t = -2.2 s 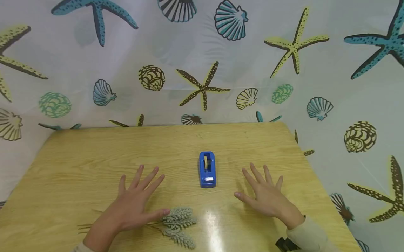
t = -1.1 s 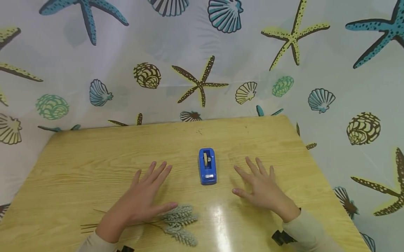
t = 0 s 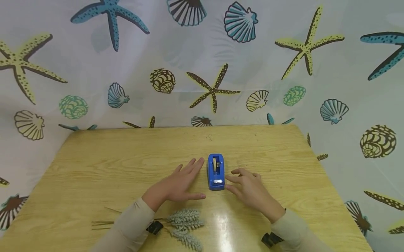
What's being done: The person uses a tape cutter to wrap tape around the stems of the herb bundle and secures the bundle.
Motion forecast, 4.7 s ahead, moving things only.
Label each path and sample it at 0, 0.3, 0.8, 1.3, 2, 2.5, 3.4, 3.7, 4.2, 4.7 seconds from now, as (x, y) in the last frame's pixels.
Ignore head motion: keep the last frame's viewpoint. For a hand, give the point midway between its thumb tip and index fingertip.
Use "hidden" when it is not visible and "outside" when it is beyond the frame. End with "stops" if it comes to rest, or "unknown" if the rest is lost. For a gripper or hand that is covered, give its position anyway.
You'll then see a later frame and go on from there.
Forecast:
left hand: (194, 171) (197, 168) (200, 165) stops
right hand: (212, 176) (209, 174) (206, 175) (205, 174) (203, 173) (203, 174) (206, 175) (206, 178) (206, 181) (206, 184)

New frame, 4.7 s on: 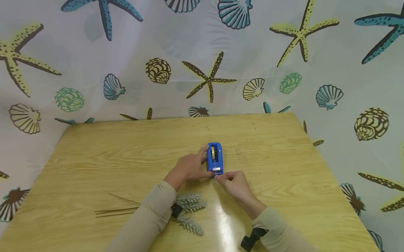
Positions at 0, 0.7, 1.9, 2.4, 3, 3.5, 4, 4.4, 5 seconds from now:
right hand: (205, 173) (204, 175) (204, 178) (204, 180) (204, 182) (204, 184) (206, 186) (206, 190) (203, 194)

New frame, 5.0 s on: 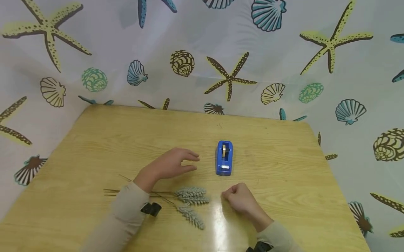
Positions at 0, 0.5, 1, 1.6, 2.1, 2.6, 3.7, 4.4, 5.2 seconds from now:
bundle of pale green herb sprigs: (181, 196) (181, 196) (181, 195) (184, 193) (195, 191) (211, 192) (258, 194) (259, 195) (255, 188)
left hand: (187, 160) (149, 187) (148, 188) (151, 187) (161, 186) (176, 184) (206, 182) (210, 178) (210, 179)
right hand: (211, 189) (211, 188) (213, 186) (213, 185) (213, 181) (213, 179) (212, 180) (212, 182) (211, 184)

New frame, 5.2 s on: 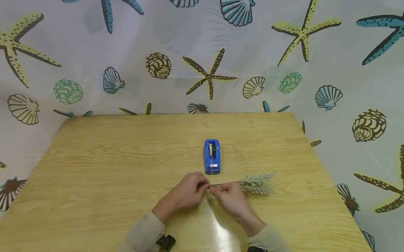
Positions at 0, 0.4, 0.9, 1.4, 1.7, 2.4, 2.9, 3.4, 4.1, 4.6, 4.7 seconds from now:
bundle of pale green herb sprigs: (244, 184) (246, 189) (250, 185) (248, 185) (249, 186) (252, 187) (253, 188) (253, 187) (255, 182) stops
right hand: (199, 185) (201, 186) (203, 180) stops

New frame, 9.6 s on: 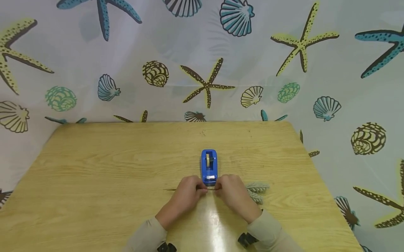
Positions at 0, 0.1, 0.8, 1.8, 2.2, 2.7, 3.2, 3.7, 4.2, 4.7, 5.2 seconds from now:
bundle of pale green herb sprigs: (251, 192) (249, 188) (251, 187) (252, 190) (250, 187) (249, 184) stops
left hand: (196, 184) (196, 184) (196, 183) (194, 181) (195, 180) (195, 180) (196, 179) (194, 178) stops
right hand: (203, 185) (202, 183) (204, 182) (205, 181) (205, 181) (204, 179) (205, 179) stops

